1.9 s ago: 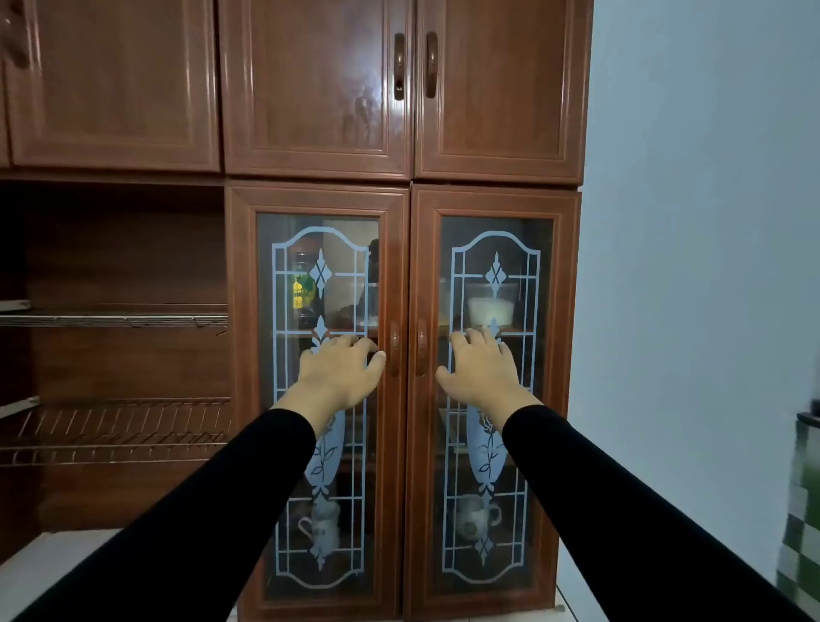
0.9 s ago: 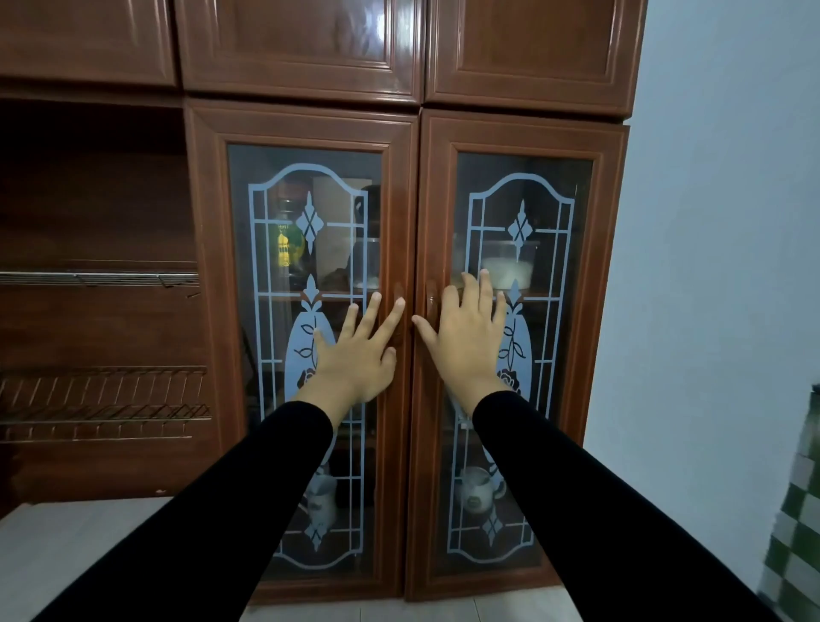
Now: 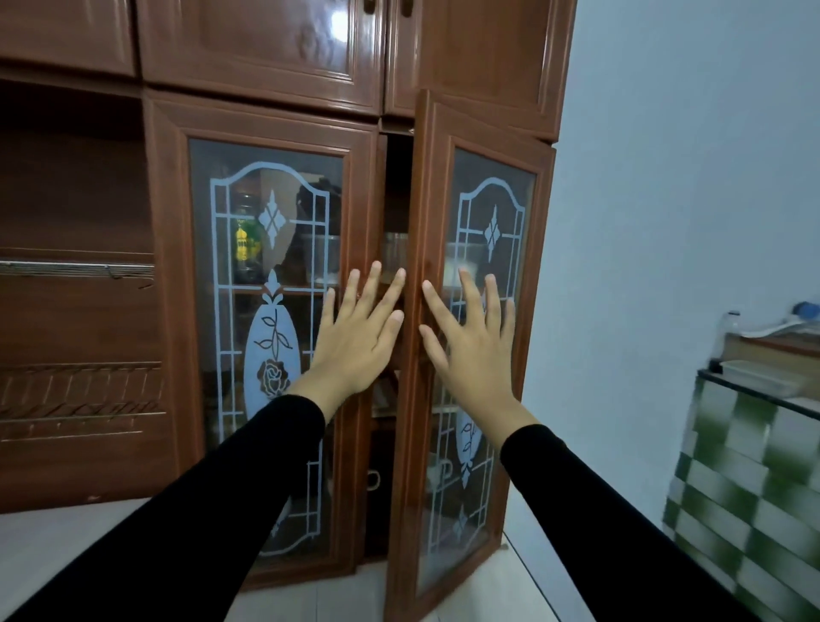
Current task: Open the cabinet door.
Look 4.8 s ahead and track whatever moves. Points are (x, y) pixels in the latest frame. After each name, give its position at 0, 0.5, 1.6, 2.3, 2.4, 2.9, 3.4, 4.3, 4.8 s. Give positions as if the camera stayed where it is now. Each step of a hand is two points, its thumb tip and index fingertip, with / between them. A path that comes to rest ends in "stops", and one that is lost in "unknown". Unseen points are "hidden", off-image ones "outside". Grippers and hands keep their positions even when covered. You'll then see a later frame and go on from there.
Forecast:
wooden cabinet door with etched glass: (474, 365) (546, 405) (620, 392) (613, 377) stops
wooden cabinet door with etched glass: (269, 353) (269, 353) (269, 353) (269, 353) (269, 353) (269, 353) (271, 352) (249, 387) (166, 408)
left hand: (396, 308)/(395, 267) (512, 333)/(521, 281) (689, 370)/(687, 329) (516, 359)/(507, 345) (475, 354)/(463, 336) (366, 310)/(342, 268) (360, 313)/(339, 271) (280, 349)/(280, 283) (117, 368)/(111, 292)
right hand: (428, 325)/(435, 281) (583, 348)/(581, 301) (707, 371)/(730, 316) (594, 364)/(608, 314) (557, 359)/(568, 316) (418, 333)/(420, 299) (394, 329)/(394, 296) (336, 339)/(341, 276) (180, 373)/(185, 282)

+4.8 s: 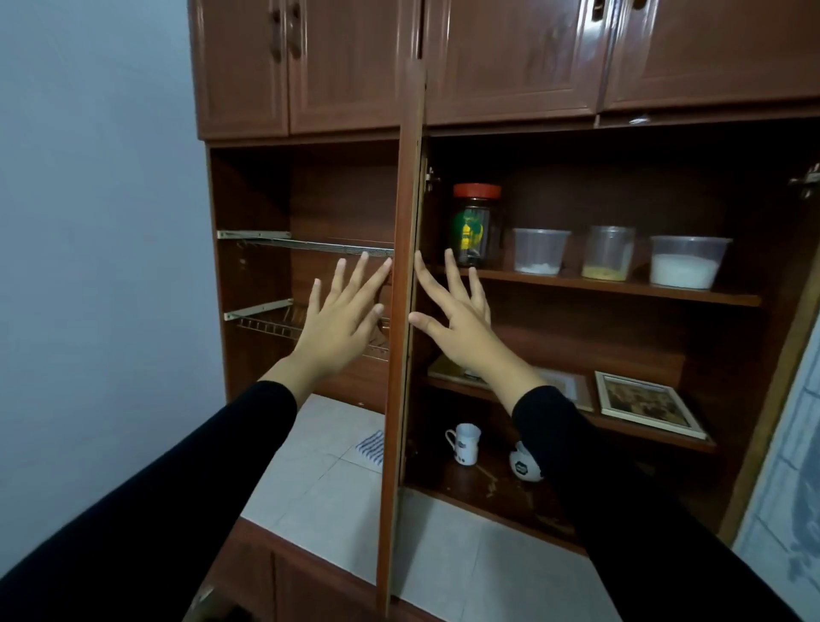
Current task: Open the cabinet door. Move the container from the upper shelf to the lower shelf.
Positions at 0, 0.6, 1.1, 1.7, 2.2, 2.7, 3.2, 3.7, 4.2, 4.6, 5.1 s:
wooden cabinet door with etched glass: (401, 340) (371, 335) (367, 336) (355, 314) stops
small clear jar of yellow powder: (607, 253) (607, 253) (607, 253) (607, 253) (607, 253) (607, 253) (607, 253) (616, 253) (612, 254) (598, 261) (523, 363)
clear tub of white powder: (687, 263) (687, 263) (687, 263) (687, 263) (687, 263) (687, 263) (687, 263) (686, 259) (680, 261) (683, 263) (652, 370)
left hand: (381, 301)/(384, 259) (318, 308)/(309, 276) (296, 300)/(289, 265) (381, 313)/(390, 289) (499, 309)/(500, 299) (576, 300)/(576, 292) (622, 249)/(604, 218) (635, 258)/(610, 224) (631, 257)/(607, 224) (618, 274)/(595, 236) (552, 386)/(523, 336)
right hand: (409, 309)/(418, 254) (336, 301)/(341, 261) (315, 312)/(331, 270) (411, 299)/(426, 280) (548, 321)/(572, 306) (625, 312)/(651, 300) (653, 256)/(704, 224) (656, 267)/(705, 238) (654, 266)/(698, 238) (650, 275)/(703, 245) (610, 385)/(676, 352)

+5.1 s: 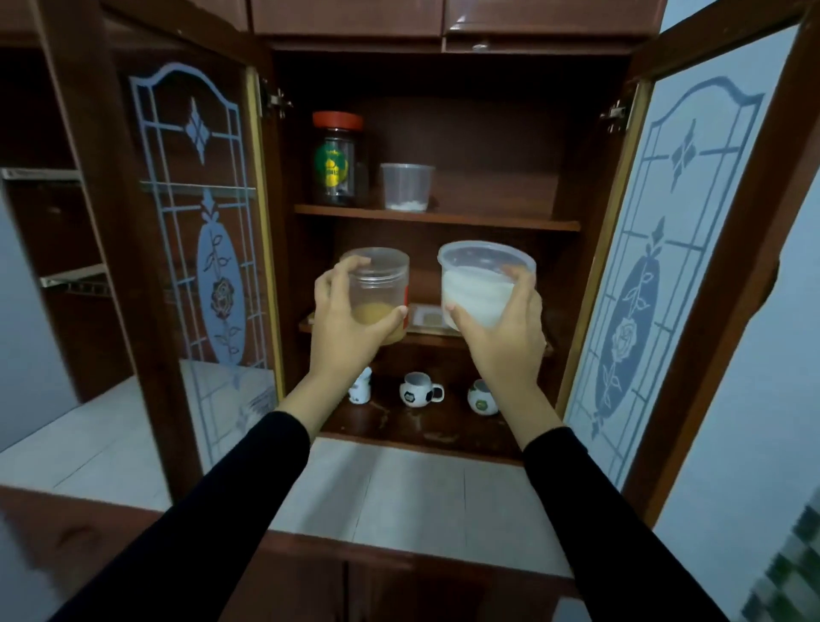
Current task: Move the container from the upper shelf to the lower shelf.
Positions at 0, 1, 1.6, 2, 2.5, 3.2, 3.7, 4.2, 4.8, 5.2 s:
small clear jar of yellow powder: (377, 294) outside outside outside outside (72, 383) (105, 365) (123, 375) (135, 380) (129, 383)
clear tub of white powder: (484, 287) outside outside outside (14, 443) (132, 380) (155, 370) (171, 381) (183, 388) (179, 387)
left hand: (404, 313)/(373, 266) outside outside outside outside (80, 392)/(57, 367) (104, 375)/(91, 357) (121, 385)/(110, 372) (133, 393)/(124, 377) (126, 395)/(117, 370)
right hand: (453, 306)/(504, 270) outside outside outside outside/(26, 427) (93, 394)/(137, 373) (121, 379)/(152, 366) (141, 390)/(168, 379) (149, 397)/(182, 391) (146, 399)/(180, 387)

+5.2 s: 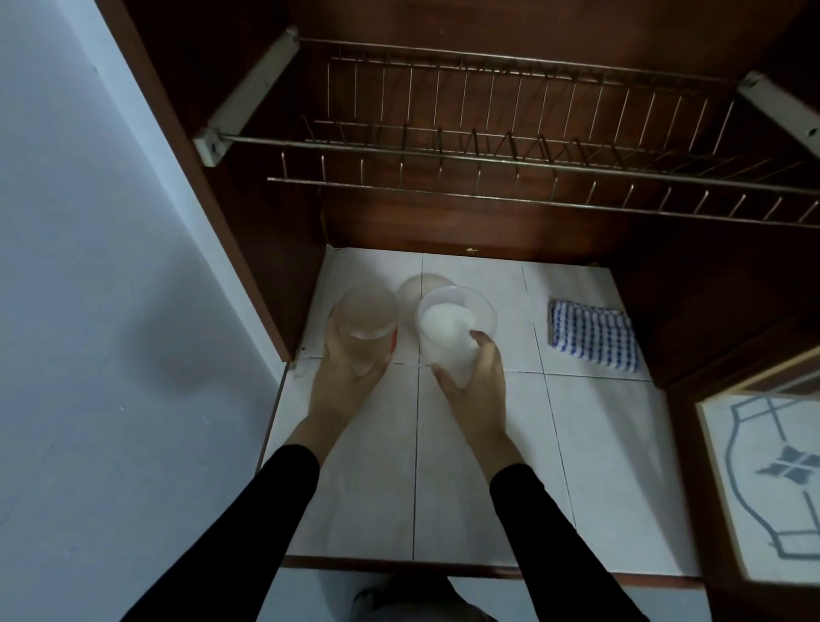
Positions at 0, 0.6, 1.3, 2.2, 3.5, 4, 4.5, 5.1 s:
left hand: (389, 356)/(340, 307) (395, 433)/(390, 411) outside outside outside outside unknown
right hand: (433, 362)/(474, 334) (456, 445)/(480, 413) outside outside outside outside outside outside

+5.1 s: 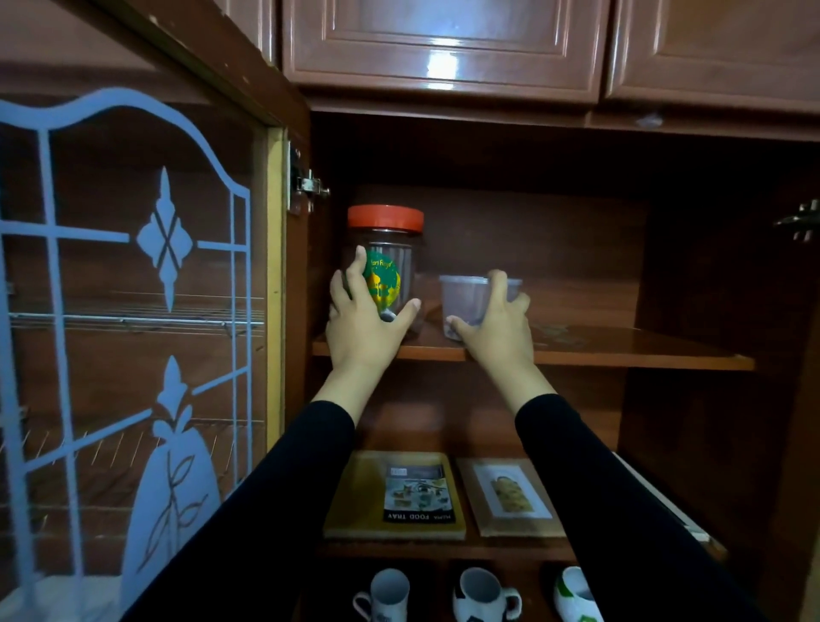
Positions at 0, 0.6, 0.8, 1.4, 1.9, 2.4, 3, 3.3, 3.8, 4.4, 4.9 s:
large jar with red lid and green label: (384, 269) (399, 274) (407, 280) (424, 423) outside hidden hidden hidden outside outside outside
nearly empty clear tub with white lumps: (477, 308) (487, 311) (509, 310) (628, 487) outside hidden hidden hidden outside outside outside
left hand: (416, 302)/(354, 247) (428, 307)/(361, 259) (438, 321)/(364, 266) (484, 566)/(355, 452) unknown
right hand: (452, 319)/(487, 279) (458, 324)/(501, 284) (478, 328)/(523, 279) (576, 538)/(662, 460) outside unknown

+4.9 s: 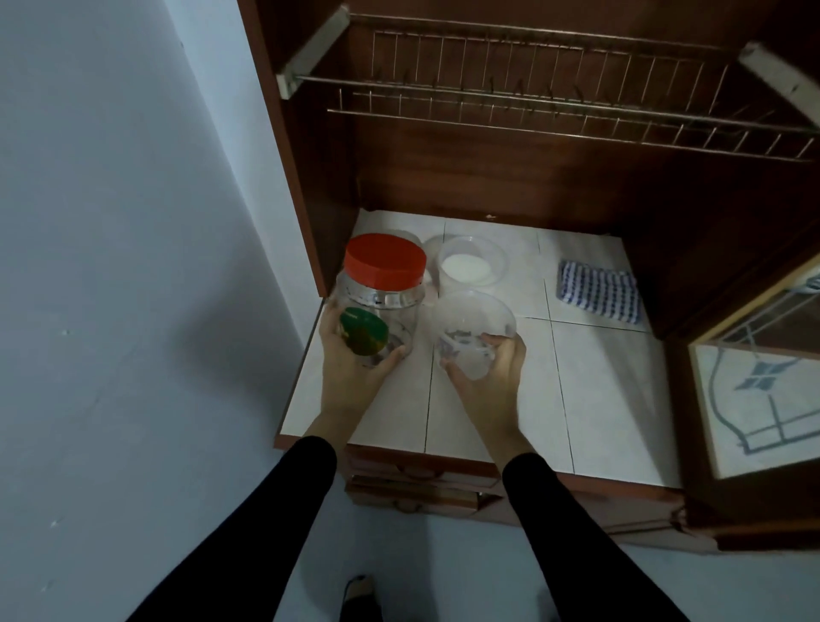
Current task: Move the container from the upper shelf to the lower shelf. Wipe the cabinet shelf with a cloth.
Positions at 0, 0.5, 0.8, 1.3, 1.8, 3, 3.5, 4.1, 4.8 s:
blue and white checked cloth: (597, 291) (597, 291) (597, 291) (597, 291) (597, 291) (597, 291) (601, 287) (570, 304) (565, 307)
left hand: (406, 351)/(344, 299) (402, 346)/(338, 296) (405, 336)/(337, 290) (408, 343)/(337, 296) (393, 383)/(356, 359) (516, 274)/(504, 250) (512, 270)/(497, 241) stops
right hand: (443, 359)/(496, 322) (444, 353)/(483, 326) (448, 358)/(477, 337) (454, 369)/(472, 338) (463, 391)/(504, 345) (556, 330)/(573, 313) (559, 309)/(587, 287) (527, 334)/(548, 313) (532, 309)/(549, 286)

